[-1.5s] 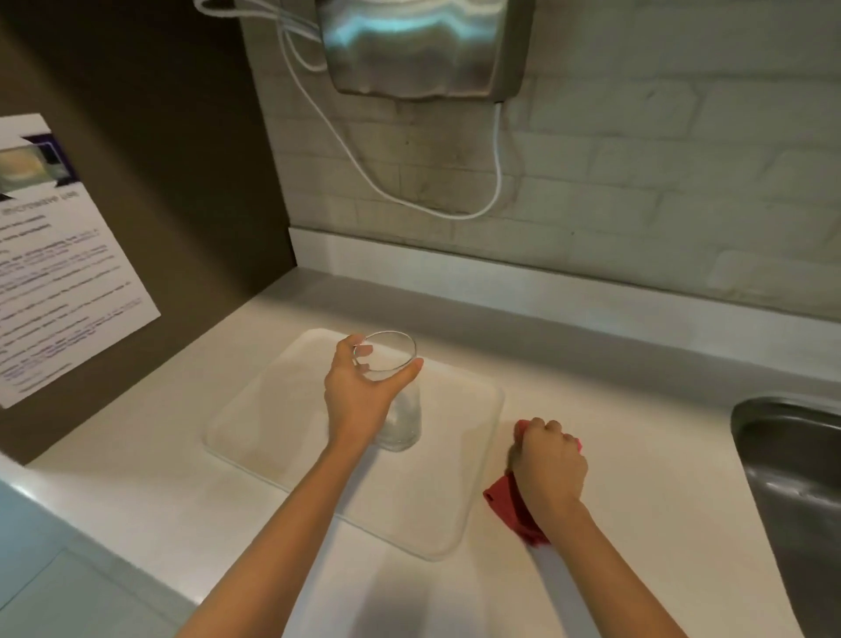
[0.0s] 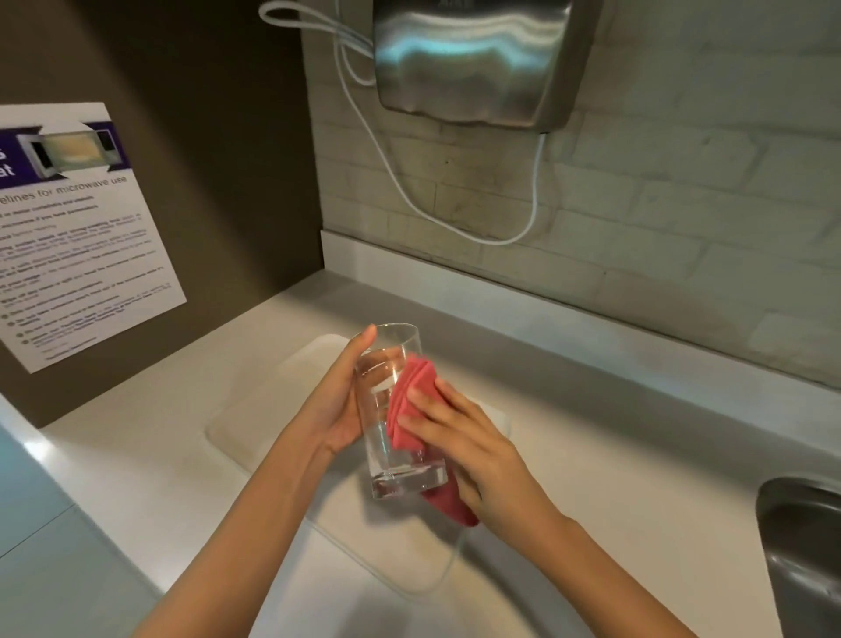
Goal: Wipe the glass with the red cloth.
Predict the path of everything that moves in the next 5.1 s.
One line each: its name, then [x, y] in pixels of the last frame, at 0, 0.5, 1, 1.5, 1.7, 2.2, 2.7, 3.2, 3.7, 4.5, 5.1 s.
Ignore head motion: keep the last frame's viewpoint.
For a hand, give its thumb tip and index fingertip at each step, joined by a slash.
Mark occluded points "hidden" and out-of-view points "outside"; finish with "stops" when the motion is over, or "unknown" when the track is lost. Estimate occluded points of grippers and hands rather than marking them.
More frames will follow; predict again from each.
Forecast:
clear drinking glass: [397, 412] [382, 404] [371, 399] [392, 399] [410, 391] [376, 373] [379, 378] [377, 381] [380, 380] [385, 375] [358, 382]
red cloth: [423, 428] [413, 457] [415, 474] [422, 517] [423, 503] [410, 441] [392, 386] [398, 401] [391, 397] [416, 485] [400, 462]
left hand: [380, 335]/[410, 358] [360, 330]/[395, 347] [345, 328]/[378, 341] [350, 325]/[399, 328] [361, 321]/[380, 335] [347, 361]/[372, 355] [346, 363]/[380, 352] [347, 369]/[380, 357] [350, 366]/[371, 347] [353, 364]/[382, 345] [337, 343]/[355, 345]
right hand: [426, 433]/[406, 411] [421, 468]/[396, 444] [423, 479]/[398, 450] [430, 455]/[408, 426] [435, 440]/[427, 422] [414, 443]/[418, 397] [398, 384]/[387, 347] [396, 398]/[391, 362] [390, 405]/[385, 367] [414, 425]/[408, 404] [393, 443]/[401, 394]

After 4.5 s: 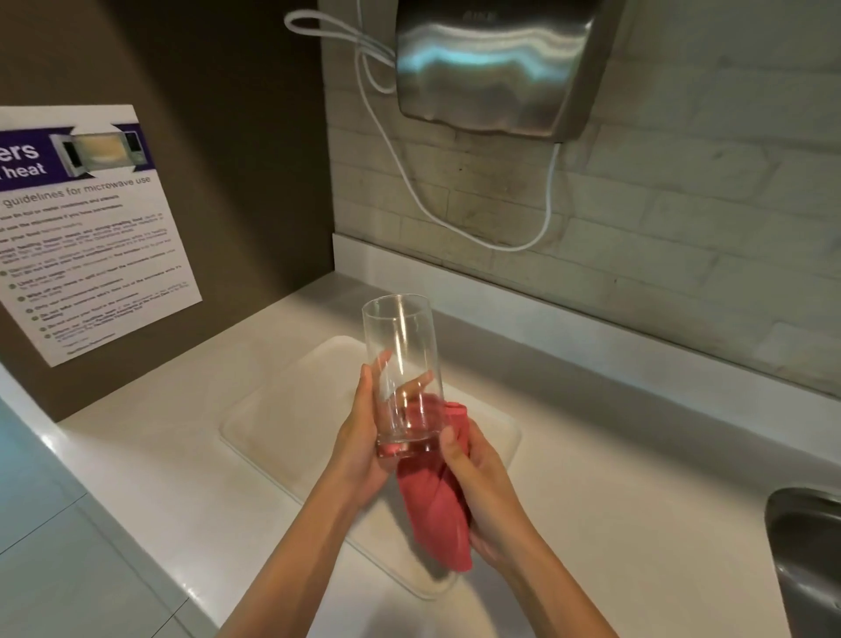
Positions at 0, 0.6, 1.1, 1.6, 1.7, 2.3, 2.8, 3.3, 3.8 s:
clear drinking glass: [403, 376] [377, 382] [364, 389] [376, 396] [383, 400] [386, 407] [378, 393] [409, 387] [373, 386]
red cloth: [435, 484] [421, 461] [379, 418] [385, 442] [395, 423] [415, 405] [405, 471] [419, 500] [427, 479]
left hand: [373, 364]/[399, 346] [360, 343]/[373, 346] [334, 349]/[397, 364] [339, 355]/[398, 364] [352, 356]/[411, 369] [358, 357]/[415, 368] [338, 350]/[397, 357] [379, 334]/[407, 341] [374, 337]/[375, 345]
right hand: [434, 426]/[425, 405] [414, 443]/[420, 395] [394, 438]/[382, 391] [405, 484]/[375, 444] [407, 448]/[396, 401] [424, 396]/[416, 355] [401, 467]/[406, 421] [436, 437]/[420, 420] [430, 452]/[435, 402]

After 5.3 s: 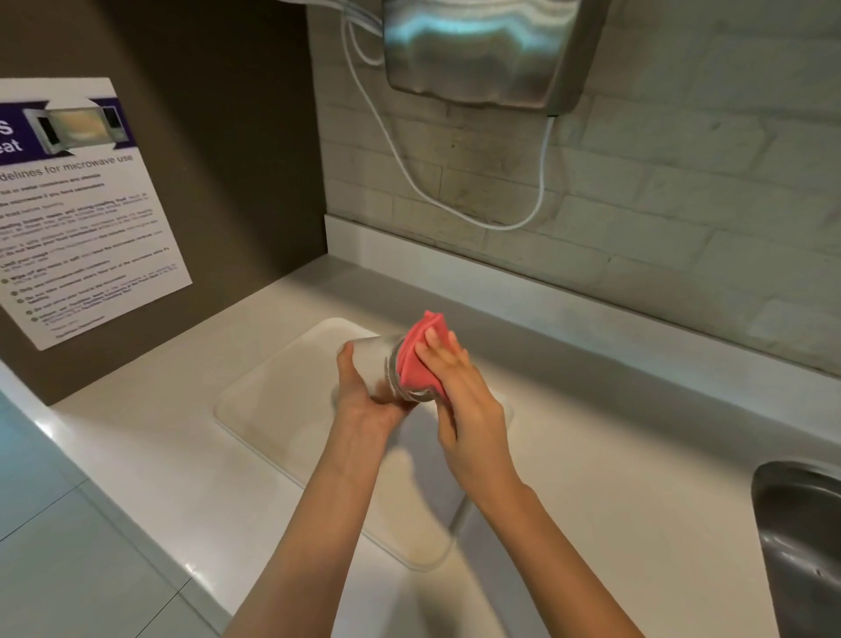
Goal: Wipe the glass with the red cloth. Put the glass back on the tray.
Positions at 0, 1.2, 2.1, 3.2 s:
clear drinking glass: [388, 368] [418, 407] stops
red cloth: [422, 358] [561, 508] [517, 464] [547, 557]
left hand: [360, 334]/[415, 348] [450, 414]/[407, 363] [526, 426]/[537, 428] [525, 492]/[527, 444]
right hand: [438, 385]/[426, 344] [575, 461]/[542, 463] [535, 434]/[553, 400] [525, 518]/[543, 466]

